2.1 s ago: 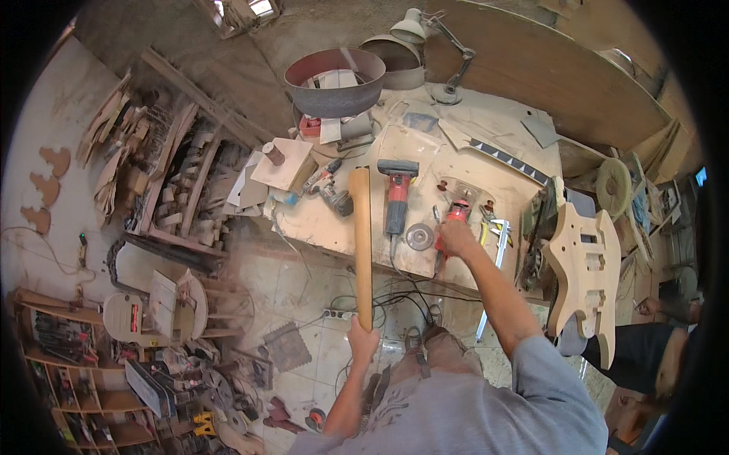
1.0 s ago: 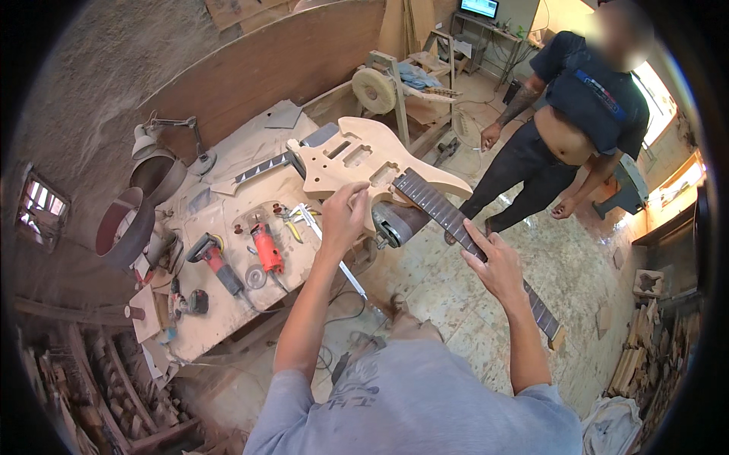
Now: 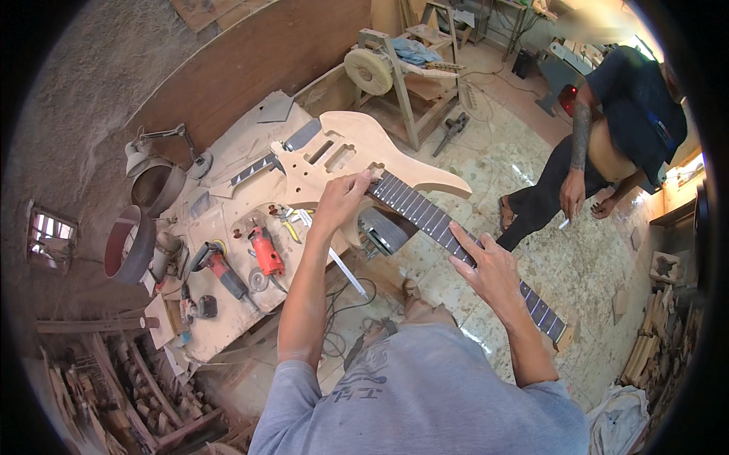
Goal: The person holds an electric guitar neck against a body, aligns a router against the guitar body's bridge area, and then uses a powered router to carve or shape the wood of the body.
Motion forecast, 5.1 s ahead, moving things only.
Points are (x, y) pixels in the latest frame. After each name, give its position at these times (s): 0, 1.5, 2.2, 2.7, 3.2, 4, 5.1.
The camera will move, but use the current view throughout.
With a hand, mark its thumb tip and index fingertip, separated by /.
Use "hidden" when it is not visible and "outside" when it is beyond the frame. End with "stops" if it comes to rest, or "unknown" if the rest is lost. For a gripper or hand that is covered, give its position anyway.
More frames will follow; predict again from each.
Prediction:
wooden guitar neck with dark fretboard: (469, 250) (456, 265) (439, 260) (436, 260) (435, 265) (458, 278) (459, 299)
left hand: (369, 174)/(370, 180) (372, 204)/(365, 192) (370, 211)/(359, 197) (370, 211)/(357, 197) (363, 209)/(352, 195) (382, 195)/(375, 185) (375, 201)/(347, 193)
right hand: (454, 263)/(454, 222) (447, 285)/(442, 240) (441, 265)/(443, 272) (432, 255)/(432, 269) (426, 251)/(424, 268) (421, 234)/(420, 250) (503, 300)/(474, 331)

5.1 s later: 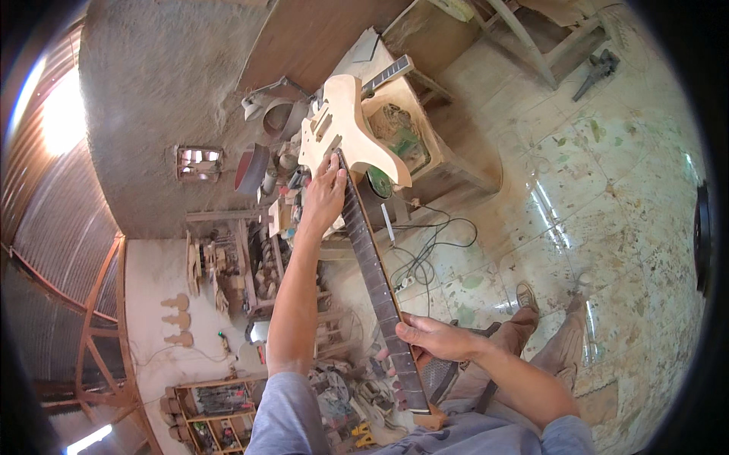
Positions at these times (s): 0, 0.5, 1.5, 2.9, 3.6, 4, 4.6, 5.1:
wooden guitar neck with dark fretboard: (379, 290) (368, 292) (365, 278) (420, 271) (442, 251) (429, 250) (424, 242) (390, 246)
left hand: (342, 170)/(333, 157) (338, 178)/(325, 174) (339, 182)/(323, 176) (369, 157)/(365, 170) (382, 137)/(407, 153) (384, 144)/(411, 161) (371, 158)/(373, 145) (367, 139)/(375, 106)
right hand: (397, 324)/(383, 329) (387, 348)/(374, 357) (386, 361)/(372, 368) (407, 321)/(418, 306) (438, 323)/(443, 266) (436, 324)/(423, 269) (430, 310)/(422, 257) (399, 218)/(374, 164)

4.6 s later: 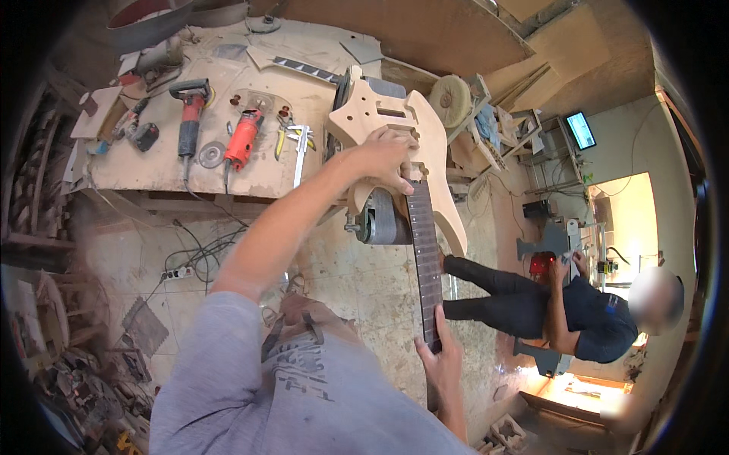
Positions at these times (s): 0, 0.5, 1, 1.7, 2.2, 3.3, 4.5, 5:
wooden guitar neck with dark fretboard: (431, 293) (435, 296) (434, 309) (432, 308) (420, 266) (159, 180) (164, 176) (164, 176)
red-orange trim router with clear base: (244, 136) (244, 136) (244, 136) (244, 136) (244, 136) (244, 136) (343, 305) (485, 287)
left hand: (406, 196)/(400, 180) (419, 182)/(426, 157) (421, 181)/(420, 174) (410, 194)/(420, 150) (390, 142)/(385, 155) (173, 192)/(161, 194) (301, 321)/(321, 277) (440, 315)/(461, 265)
right hand: (417, 343)/(440, 306) (421, 269)/(432, 218) (419, 266)/(432, 217) (409, 267)/(423, 214) (403, 263)/(437, 225) (259, 155)/(277, 156) (349, 321)/(346, 288) (422, 332)/(460, 310)

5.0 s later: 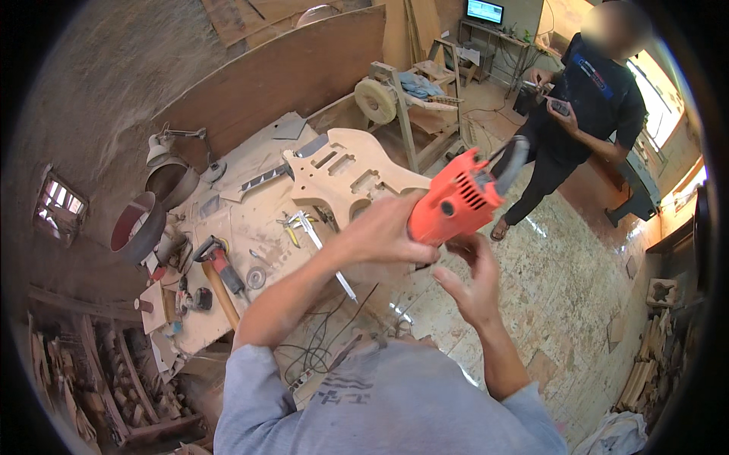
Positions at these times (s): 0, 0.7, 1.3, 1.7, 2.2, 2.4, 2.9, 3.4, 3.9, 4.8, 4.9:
red-orange trim router with clear base: (451, 207) (395, 143) (381, 150) (385, 150) stops
left hand: (433, 254)/(428, 209) (361, 191)/(359, 191) (378, 203)/(365, 203) (398, 218)/(388, 221) (373, 216)/(365, 181) (373, 216)/(363, 184) (374, 218)/(364, 187) (374, 217)/(365, 184) (375, 217)/(365, 186) (385, 206)/(368, 168) (385, 205)/(370, 169)
right hand: (435, 275)/(457, 238) (368, 155)/(382, 140) (361, 162)/(376, 139) (362, 165)/(377, 142) (363, 164)/(377, 143) (361, 163)/(377, 142) (363, 164)/(377, 144) (364, 165)/(378, 147) (364, 164)/(378, 139) (366, 165)/(378, 148) (367, 167)/(378, 150)

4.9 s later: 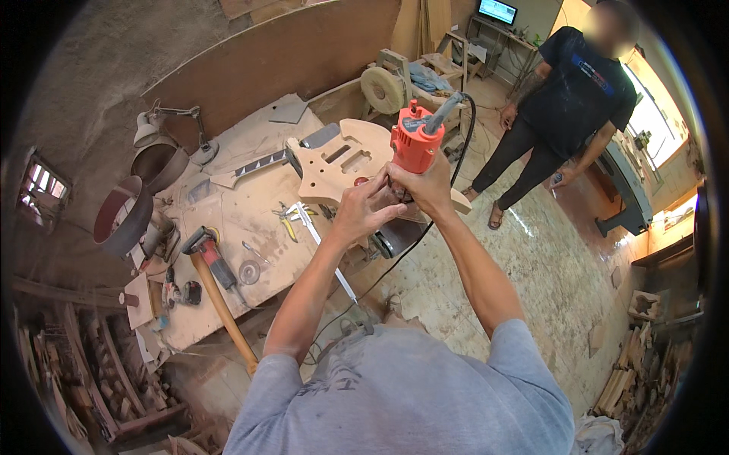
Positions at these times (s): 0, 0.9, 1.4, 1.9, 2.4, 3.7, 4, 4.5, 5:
left hand: (403, 209)/(389, 168) (405, 98)/(408, 98) (357, 156)/(351, 159) (369, 193)/(364, 176) (368, 198)/(364, 176) (400, 124)/(402, 101) (414, 110)/(422, 106) (381, 165)/(375, 171) (407, 205)/(392, 207)

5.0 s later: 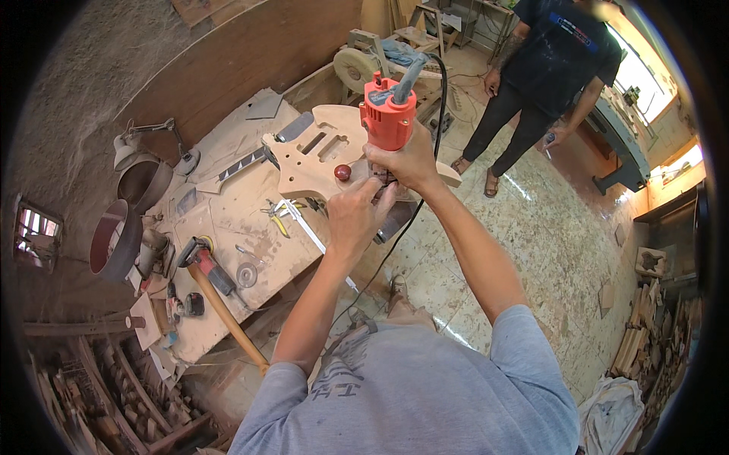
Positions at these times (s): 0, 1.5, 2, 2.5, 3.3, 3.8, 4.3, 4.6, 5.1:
left hand: (393, 189)/(378, 192) (381, 191)/(370, 184) (354, 181)/(347, 165) (353, 181)/(347, 165) (354, 180)/(347, 166) (354, 179)/(350, 164) (355, 177)/(348, 166) (354, 179)/(348, 166) (358, 180)/(346, 152)
right hand: (367, 149)/(376, 123) (369, 149)/(378, 124) (370, 154)/(380, 127) (371, 154)/(380, 131) (371, 152)/(382, 130) (371, 143)/(384, 115) (370, 135)/(388, 96) (370, 138)/(388, 99) (372, 150)/(383, 120)

